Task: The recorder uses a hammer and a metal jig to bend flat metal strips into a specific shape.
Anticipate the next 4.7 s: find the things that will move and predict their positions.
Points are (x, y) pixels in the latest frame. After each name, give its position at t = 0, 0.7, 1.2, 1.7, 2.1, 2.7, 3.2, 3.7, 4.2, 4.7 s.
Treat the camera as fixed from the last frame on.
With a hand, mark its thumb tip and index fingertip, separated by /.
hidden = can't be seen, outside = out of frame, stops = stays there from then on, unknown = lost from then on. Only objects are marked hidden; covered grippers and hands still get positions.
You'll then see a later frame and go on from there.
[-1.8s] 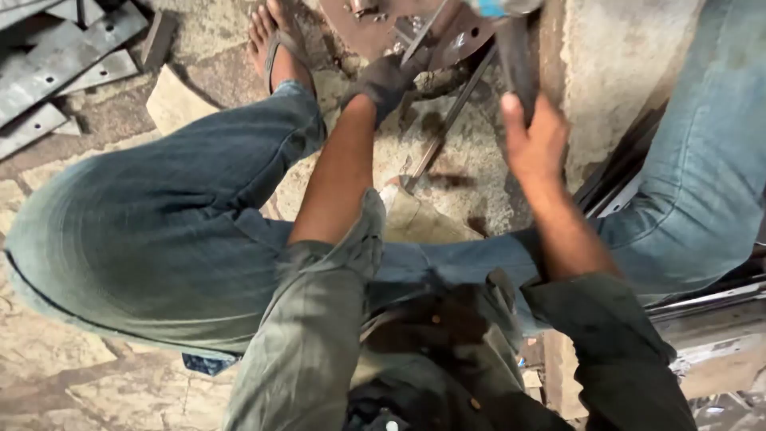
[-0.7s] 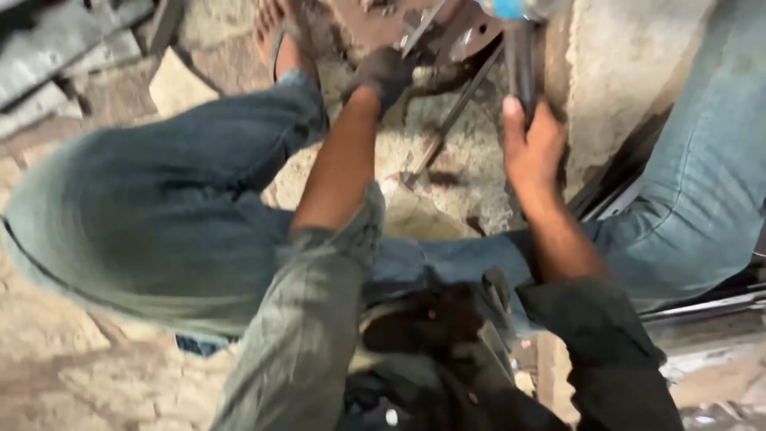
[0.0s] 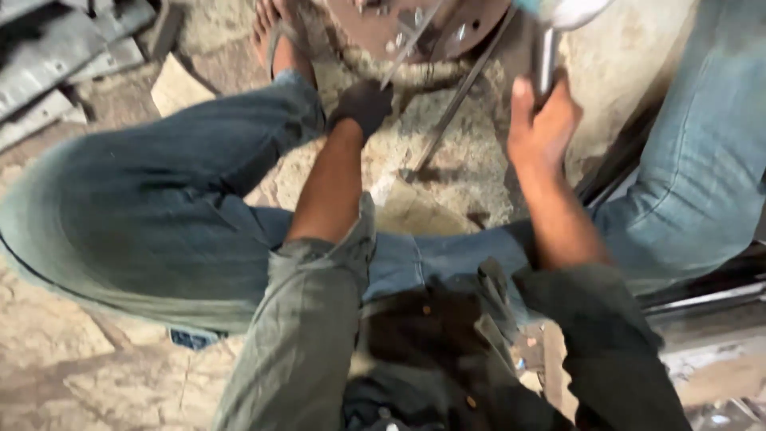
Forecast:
hammer with blue head and steel handle: (547, 57) (624, 58) (684, 75) stops
flat steel strip with slotted holes: (416, 34) (444, 20) (560, 43) (621, 83) (637, 106) (632, 102) (618, 97) (616, 95) (615, 101) (632, 104)
long thin steel bar: (462, 93) (462, 93) (462, 93) (488, 81) (499, 103) (571, 141) (572, 139) (572, 140) (572, 149) (602, 162)
left hand: (391, 86)/(387, 103) (419, 96)/(399, 91) (527, 121)/(489, 112) (464, 130)/(456, 116) (481, 135)/(469, 123) (609, 58)/(617, 12) (611, 51)/(622, 18) (610, 55)/(624, 15) (609, 65)/(620, 47) (641, 66)/(670, 31)
right hand: (517, 79)/(531, 83) (585, 87)/(612, 94) (551, 57)/(562, 55) (639, 79)/(621, 82) (641, 106)/(626, 121) (637, 102)/(619, 120) (620, 97)/(608, 97) (617, 93)/(601, 109) (622, 93)/(608, 112) (648, 106)/(616, 118)

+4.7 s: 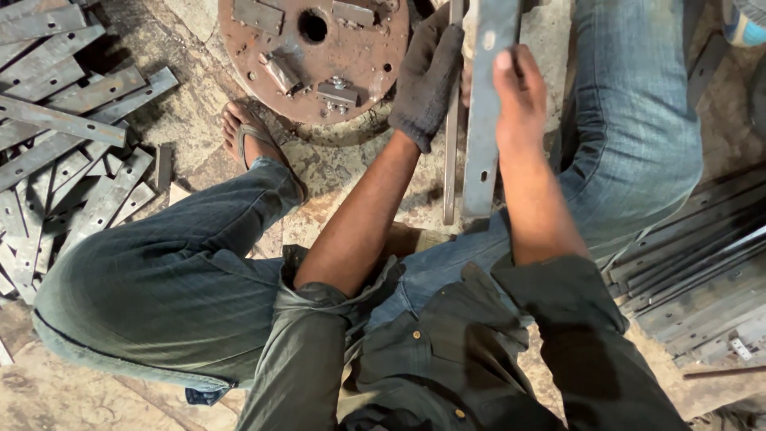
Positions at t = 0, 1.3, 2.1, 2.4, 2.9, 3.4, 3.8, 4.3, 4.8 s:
flat steel strip with slotted holes: (491, 62) (478, 63) (481, 62) (479, 62) (481, 63) (480, 67) (496, 66) (512, 68) (510, 69)
left hand: (457, 32)/outside (454, 31)/(456, 5) (455, 28)/(460, 16) (454, 31)/(462, 16) (456, 30)/(461, 17) (460, 36)/(467, 15) (484, 31)/(482, 5) (511, 39)/outside (498, 30)/(496, 13)
right hand: (498, 58)/(490, 79) (474, 61)/(487, 40) (478, 61)/(494, 38) (478, 64)/(491, 42) (479, 61)/(494, 37) (496, 48)/(489, 50) (512, 46)/(496, 46) (523, 49)/(512, 42) (532, 49)/(509, 40)

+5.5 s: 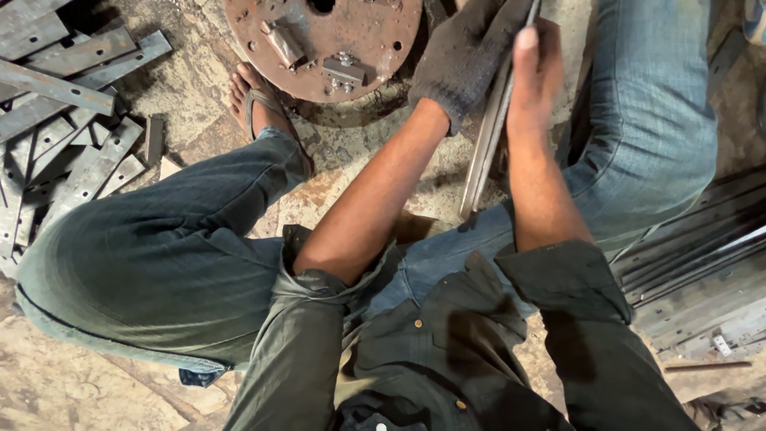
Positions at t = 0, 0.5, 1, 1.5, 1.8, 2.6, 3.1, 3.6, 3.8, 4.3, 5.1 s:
hammer with blue head and steel handle: (536, 3) (536, 3) (536, 3) (504, 15) (535, 4) outside outside outside (511, 5) (508, 7) outside
flat steel strip with slotted holes: (517, 57) (508, 48) (480, 28) (441, 5) outside outside (463, 32) (463, 21) (478, 6) (482, 3) (476, 31)
long thin steel bar: (493, 105) (418, 84) (410, 76) (417, 80) stops
left hand: (515, 17)/(508, 14) (434, 72)/(425, 78) (425, 101)/(414, 112) (425, 69)/(427, 82) (465, 34)/(463, 49) (453, 55)/(452, 86) (440, 104)/(438, 134) (444, 79)/(438, 112) (469, 46)/(458, 77) (472, 47)/(483, 30) (445, 136)/(433, 155)
right hand: (535, 39)/(522, 30) (489, 45)/(517, 34) (457, 39)/(490, 24) (487, 57)/(523, 47) (524, 52)/(540, 60) (521, 47)/(515, 63) (556, 5)/(534, 39) (528, 23)/(518, 46) (505, 35)/(510, 57) (499, 44)/(507, 68) (509, 5)/(511, 36)

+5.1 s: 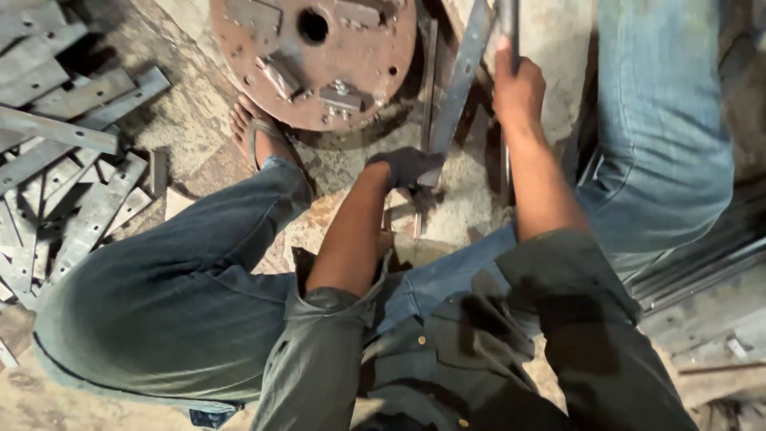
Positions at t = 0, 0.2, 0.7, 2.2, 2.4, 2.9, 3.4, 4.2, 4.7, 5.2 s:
hammer with blue head and steel handle: (510, 30) (536, 33) (529, 48) (547, 62) (547, 62) (518, 50) (521, 38) (529, 29) (499, 43) (532, 54)
flat steel strip with slotted holes: (469, 54) (462, 41) (493, 24) (507, 30) (515, 30) (458, 18) (457, 19) (462, 28) (466, 37) (493, 18)
left hand: (443, 159)/(433, 175) (439, 145)/(432, 169) (486, 73)/(483, 107) (495, 18)/(517, 61) (503, 16)/(530, 41) (431, 18)/(475, 46) (445, 70)/(453, 96) (441, 102)/(446, 128) (439, 116)/(443, 142) (462, 39)/(508, 54)
right hand: (502, 36)/(505, 62) (519, 54)/(518, 79) (515, 72)/(545, 73) (527, 45)/(522, 22) (559, 46)/(538, 13) (492, 85)/(527, 70) (502, 75)/(498, 94) (517, 49)/(522, 51) (493, 57)/(505, 75) (513, 71)/(504, 90)

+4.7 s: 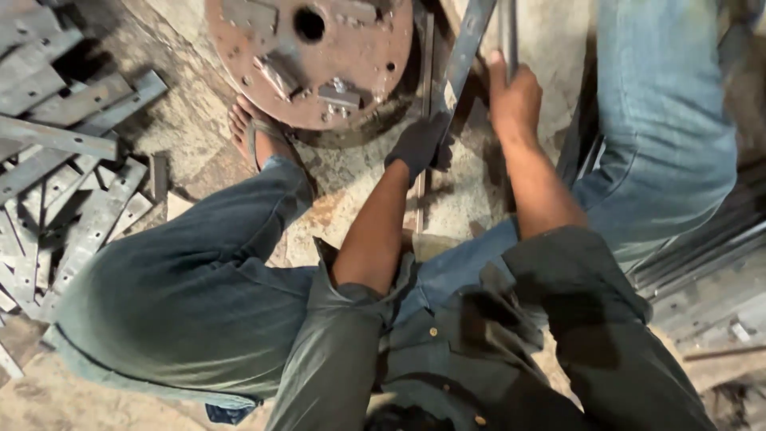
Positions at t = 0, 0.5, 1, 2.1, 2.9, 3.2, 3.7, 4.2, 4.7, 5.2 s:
hammer with blue head and steel handle: (509, 38) (538, 48) (540, 26) (539, 26) (510, 167) (507, 174) (545, 62) (502, 45) (510, 38) (516, 32)
flat steel strip with slotted holes: (472, 34) (503, 13) (605, 15) (489, 52) (557, 23) (558, 26) (464, 43) (471, 38) (478, 40) (474, 64)
left hand: (444, 112)/(448, 139) (471, 35)/(518, 49) outside (460, 164)/(457, 169) (540, 3)/(574, 42) (556, 1)/(563, 22) (444, 65)/(457, 78) (463, 84)/(460, 100) (457, 141)/(459, 157) (457, 186)/(450, 199)
right hand: (500, 53)/(510, 71) (518, 67)/(508, 86) (520, 62)/(508, 78) (518, 39)/(519, 62) (526, 74)/(519, 80) (536, 62)/(529, 47) (530, 74)/(522, 102) (490, 56)/(499, 73) (495, 61)/(499, 80) (509, 41)/(509, 57)

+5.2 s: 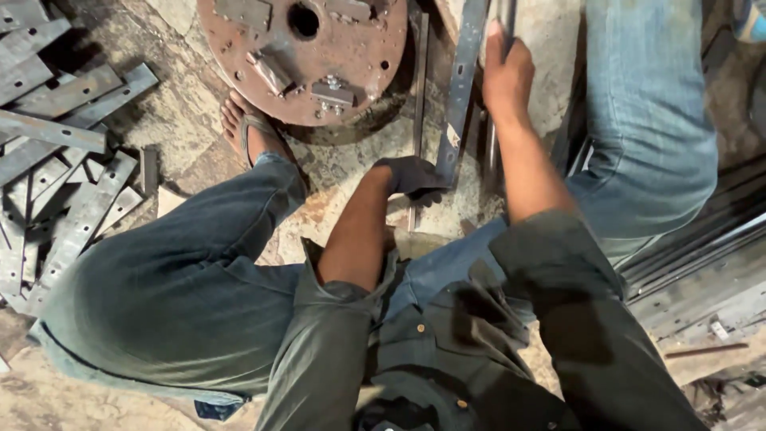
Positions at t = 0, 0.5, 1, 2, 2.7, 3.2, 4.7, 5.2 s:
hammer with blue head and steel handle: (506, 24) (527, 53) (499, 181) (539, 77) (517, 113) (517, 113) (530, 56) (614, 40)
flat steel strip with slotted holes: (466, 57) (481, 16) hidden hidden (603, 65) (618, 90) (459, 59) (452, 50)
left hand: (448, 181)/(441, 194) (477, 22)/(487, 27) (495, 30)/(510, 49) (511, 37)/(521, 62) (531, 66)/(536, 52) (450, 107)/(435, 60) (433, 42)/(486, 73) (441, 108)/(449, 127)
right hand: (499, 32)/(500, 50) (514, 61)/(504, 94) (511, 67)/(505, 68) (508, 82)/(523, 80) (597, 58)/(608, 26) (642, 113)/(649, 80) (518, 74)/(535, 79) (589, 28)/outside

